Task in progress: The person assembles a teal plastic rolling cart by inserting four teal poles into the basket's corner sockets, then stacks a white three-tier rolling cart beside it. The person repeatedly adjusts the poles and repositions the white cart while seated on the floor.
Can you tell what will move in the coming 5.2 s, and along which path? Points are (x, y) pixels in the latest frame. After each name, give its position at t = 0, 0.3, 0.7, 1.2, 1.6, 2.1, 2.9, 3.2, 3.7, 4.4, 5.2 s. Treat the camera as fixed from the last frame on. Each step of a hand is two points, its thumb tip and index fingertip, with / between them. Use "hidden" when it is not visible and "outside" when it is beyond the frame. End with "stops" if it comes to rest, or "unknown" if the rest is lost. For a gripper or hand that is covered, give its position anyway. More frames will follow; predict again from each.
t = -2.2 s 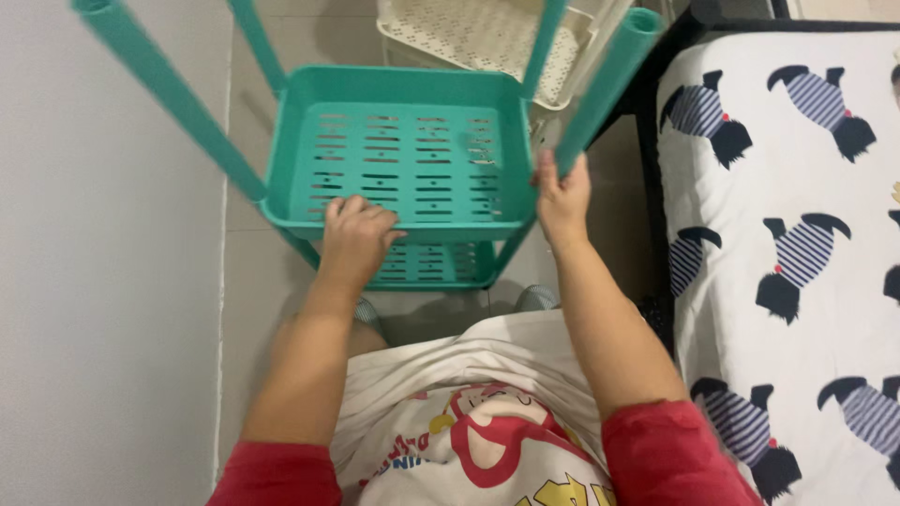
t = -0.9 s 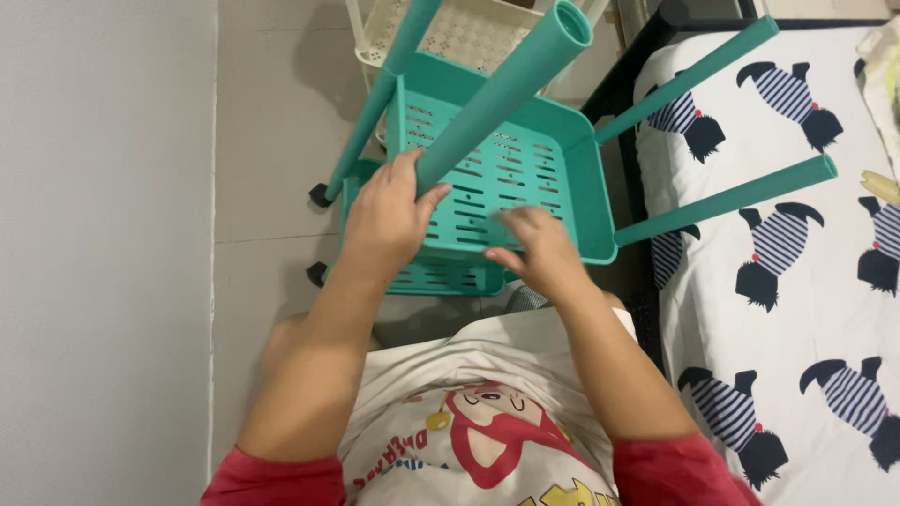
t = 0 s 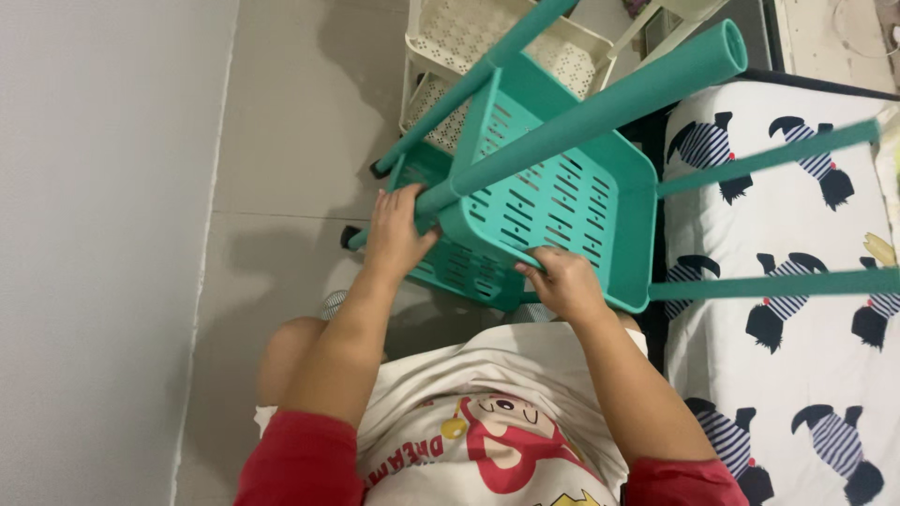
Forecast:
teal plastic rolling cart with poles: (546, 190) (545, 182) (555, 188) (561, 180) (559, 186) (564, 185) (468, 189) (454, 175) (474, 181) (505, 172) (361, 130)
left hand: (437, 229)/(420, 190) (428, 219)/(417, 215) (438, 217)/(425, 197) (440, 217)/(431, 207) (447, 209)/(437, 201) (443, 226)/(443, 180) (346, 147)/(291, 88) (295, 109)/(287, 118) (273, 94)/(272, 101) (329, 108)/(258, 48) (212, 143)/(219, 158)
right hand: (516, 267)/(527, 258) (522, 268)/(527, 252) (525, 259)/(535, 250) (525, 263)/(534, 255) (537, 262)/(547, 259) (543, 260)/(551, 254) (407, 272)/(419, 267) (404, 273)/(411, 268) (669, 225)/(736, 211) (616, 220)/(603, 217) (425, 202)/(436, 160)

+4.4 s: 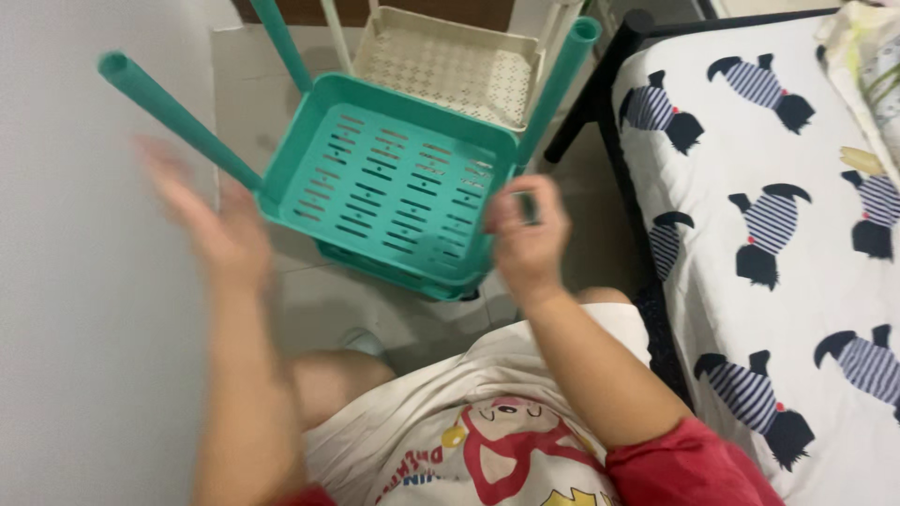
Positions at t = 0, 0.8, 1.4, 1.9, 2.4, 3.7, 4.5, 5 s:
teal plastic rolling cart with poles: (391, 180) (275, 182) (250, 209) (306, 222) (326, 200) (429, 193) stops
white three-tier rolling cart: (447, 67) (447, 67) (447, 67) (447, 67) (447, 67) (447, 67) (437, 36) (401, 31)
left hand: (220, 172)/(160, 141) (154, 230)/(169, 240) (199, 282)/(195, 280) (92, 317)/(129, 288) (138, 230)/(136, 250) (273, 166)/(265, 180) (300, 196)/(293, 216) (307, 215)/(301, 236)
right hand: (502, 193)/(502, 194) (344, 227)/(345, 188) (285, 284)/(265, 265) (436, 98)/(454, 60) (481, 96)/(497, 112) (528, 101)/(571, 34) outside outside

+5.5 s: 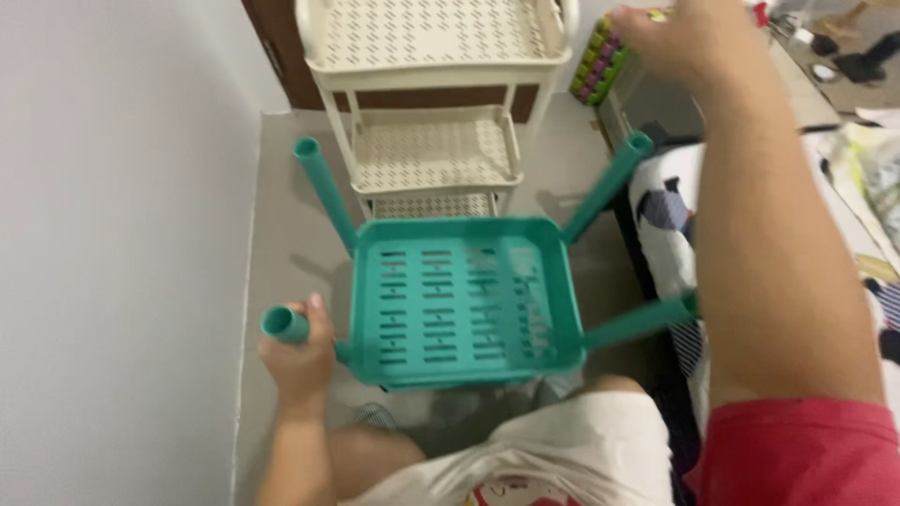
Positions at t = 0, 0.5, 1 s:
teal plastic rolling cart with poles: (461, 302) (458, 311) (448, 288)
left hand: (317, 298)/(318, 314) (298, 273)/(295, 291) (307, 258)/(297, 273)
right hand: (640, 42)/(675, 3) (622, 265)/(625, 260) (605, 222)/(608, 239)

